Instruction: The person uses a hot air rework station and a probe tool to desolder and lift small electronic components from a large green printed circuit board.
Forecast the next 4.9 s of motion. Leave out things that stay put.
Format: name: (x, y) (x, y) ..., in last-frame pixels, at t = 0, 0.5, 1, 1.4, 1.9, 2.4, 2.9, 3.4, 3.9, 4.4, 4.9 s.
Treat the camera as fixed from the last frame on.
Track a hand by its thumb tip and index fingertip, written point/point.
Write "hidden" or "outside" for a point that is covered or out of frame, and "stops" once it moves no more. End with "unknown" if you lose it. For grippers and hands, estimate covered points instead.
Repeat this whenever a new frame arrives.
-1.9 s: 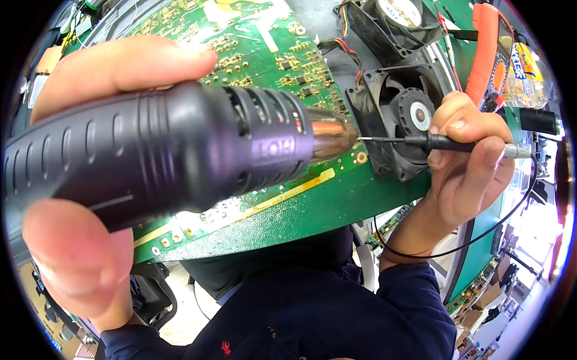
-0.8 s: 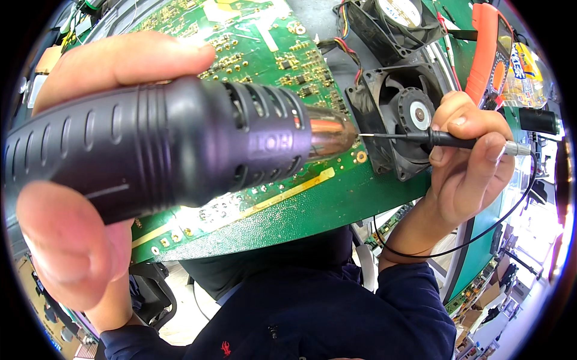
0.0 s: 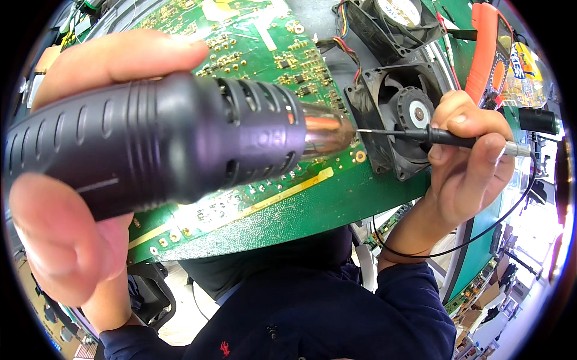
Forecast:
black hot air gun: (179, 140) (170, 143) (167, 144) (163, 155) (172, 143) (173, 138) stops

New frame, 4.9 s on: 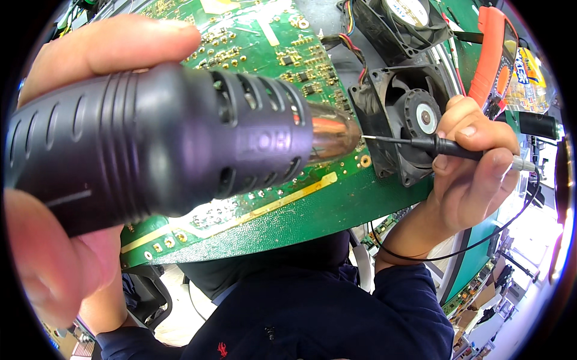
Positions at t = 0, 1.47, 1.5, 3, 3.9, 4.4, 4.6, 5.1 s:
black hot air gun: (167, 142) (164, 137) (169, 132) (173, 125) (184, 122) (169, 134) (178, 125) (166, 127)
right hand: (509, 162)/(467, 134) (510, 159)/(467, 132) (510, 159)/(467, 132) (511, 177)/(462, 134) (510, 182)/(464, 138) (509, 181)/(465, 138) (506, 180)/(461, 139) (513, 178)/(466, 145)

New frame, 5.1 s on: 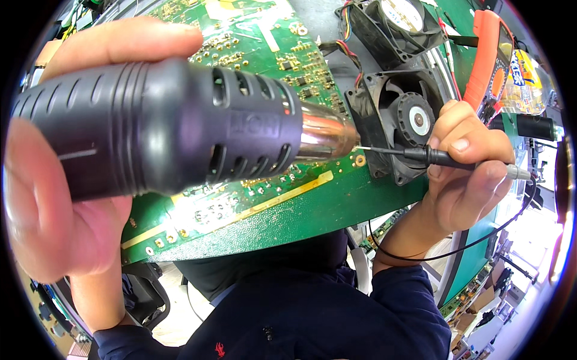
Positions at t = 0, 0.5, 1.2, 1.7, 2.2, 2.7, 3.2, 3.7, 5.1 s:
black hot air gun: (171, 127) (182, 131) (163, 112) (167, 106) (167, 109) (172, 118) (170, 112) (172, 125) (178, 124)
black multimeter probe: (444, 158) (446, 158) (422, 212) (414, 213) (406, 214) (409, 216) (407, 218) (407, 220) (421, 219)
right hand: (505, 176)/(458, 145) (507, 168)/(461, 145) (421, 243)/(436, 212) unknown

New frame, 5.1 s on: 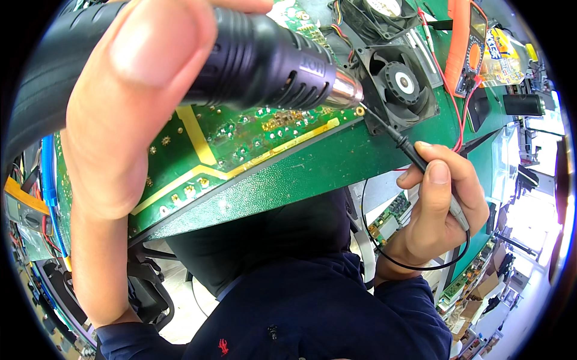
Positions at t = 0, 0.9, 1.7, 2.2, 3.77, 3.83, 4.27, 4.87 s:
black hot air gun: (224, 59) (219, 60) (226, 61) (226, 63) (236, 66) (234, 69) (254, 68) (245, 70)
left hand: (72, 33)/(198, 8) (80, 34)/(193, 8) (102, 24)/(208, 11) (98, 20)/(207, 8) (116, 16)/(217, 11) (116, 18)/(215, 12) (145, 16)/(223, 11) (130, 13)/(219, 10)

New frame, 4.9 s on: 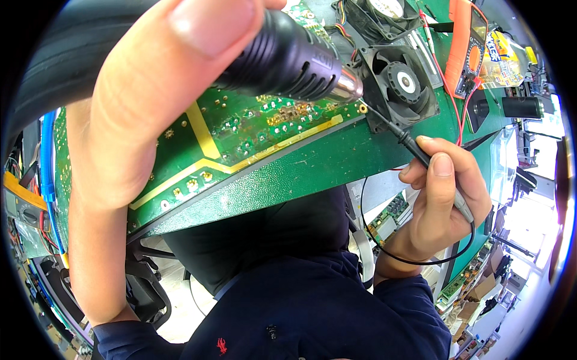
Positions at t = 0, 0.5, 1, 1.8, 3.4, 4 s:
black hot air gun: (254, 58) (259, 58) (252, 57) (246, 58) hidden (231, 31)
left hand: outside outside outside/(234, 1) outside/(239, 3) unknown

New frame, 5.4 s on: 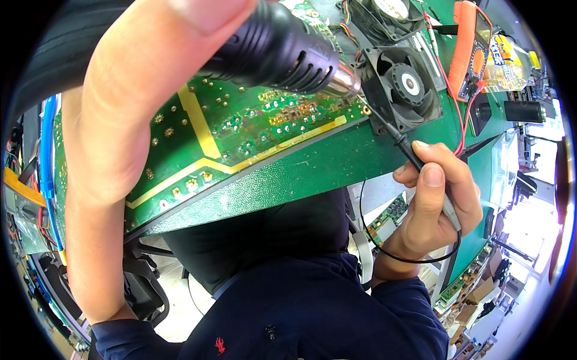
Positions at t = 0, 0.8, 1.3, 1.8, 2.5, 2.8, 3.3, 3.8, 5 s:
black hot air gun: (251, 47) (252, 49) (250, 49) (252, 50) (256, 45) (257, 46) (255, 46) hidden (266, 52)

